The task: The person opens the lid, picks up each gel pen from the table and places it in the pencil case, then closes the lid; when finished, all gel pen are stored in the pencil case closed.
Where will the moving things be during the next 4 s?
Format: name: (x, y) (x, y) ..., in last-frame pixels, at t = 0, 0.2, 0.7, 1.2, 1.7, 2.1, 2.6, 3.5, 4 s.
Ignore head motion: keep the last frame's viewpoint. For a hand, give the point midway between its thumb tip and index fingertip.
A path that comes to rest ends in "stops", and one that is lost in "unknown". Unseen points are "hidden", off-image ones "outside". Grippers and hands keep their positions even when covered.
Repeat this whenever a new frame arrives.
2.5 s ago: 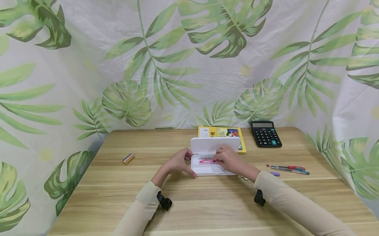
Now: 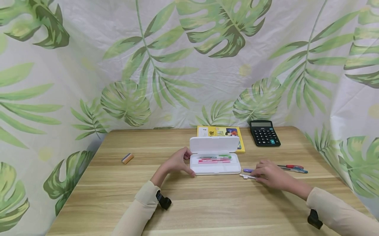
white gel pen: (252, 178) (251, 176) (245, 168) (228, 162) (215, 158) (212, 157) (211, 157) (214, 158) (214, 158)
right hand: (245, 177) (245, 176) (239, 168) (222, 162) (210, 157) (206, 155) (204, 155) (220, 158) (246, 159)

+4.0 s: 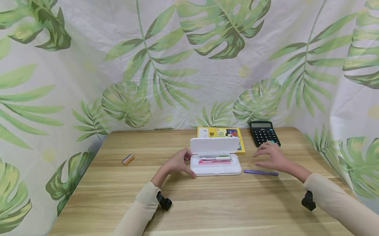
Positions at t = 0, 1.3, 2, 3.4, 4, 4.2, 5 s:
red gel pen: hidden (281, 164) (278, 159) (222, 158) (217, 161) stops
right hand: (246, 159) (272, 164) (268, 158) (212, 159) (210, 158) (214, 156) (240, 162)

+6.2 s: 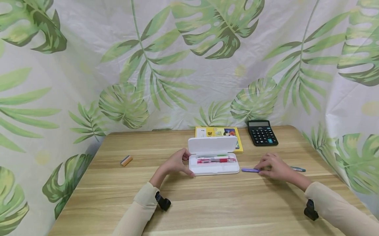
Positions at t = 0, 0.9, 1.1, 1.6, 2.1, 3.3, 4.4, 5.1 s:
purple gel pen: (258, 170) (255, 164) (252, 161) (235, 156) (217, 155) (213, 155) stops
blue gel pen: (297, 168) (297, 168) (297, 168) (297, 168) (297, 168) (297, 168) (297, 168) (287, 167)
right hand: (249, 171) (247, 164) (244, 161) (228, 156) (210, 154) (208, 155) (262, 164) (275, 167)

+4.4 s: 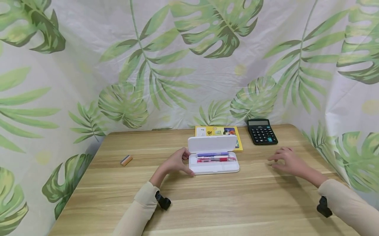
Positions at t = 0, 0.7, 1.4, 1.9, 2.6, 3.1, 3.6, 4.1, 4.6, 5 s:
blue gel pen: (275, 165) (286, 166) (282, 162) (261, 156) (223, 155) (213, 157) stops
right hand: (261, 163) (274, 165) (268, 162) (246, 157) (214, 155) (206, 157) (204, 156) (205, 146) (205, 137) (206, 141)

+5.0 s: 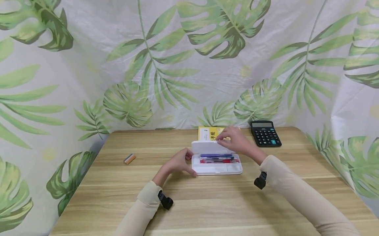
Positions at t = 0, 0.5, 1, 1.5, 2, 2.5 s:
right hand: (210, 142) (211, 150) (212, 161) (212, 166) (211, 169) (211, 170)

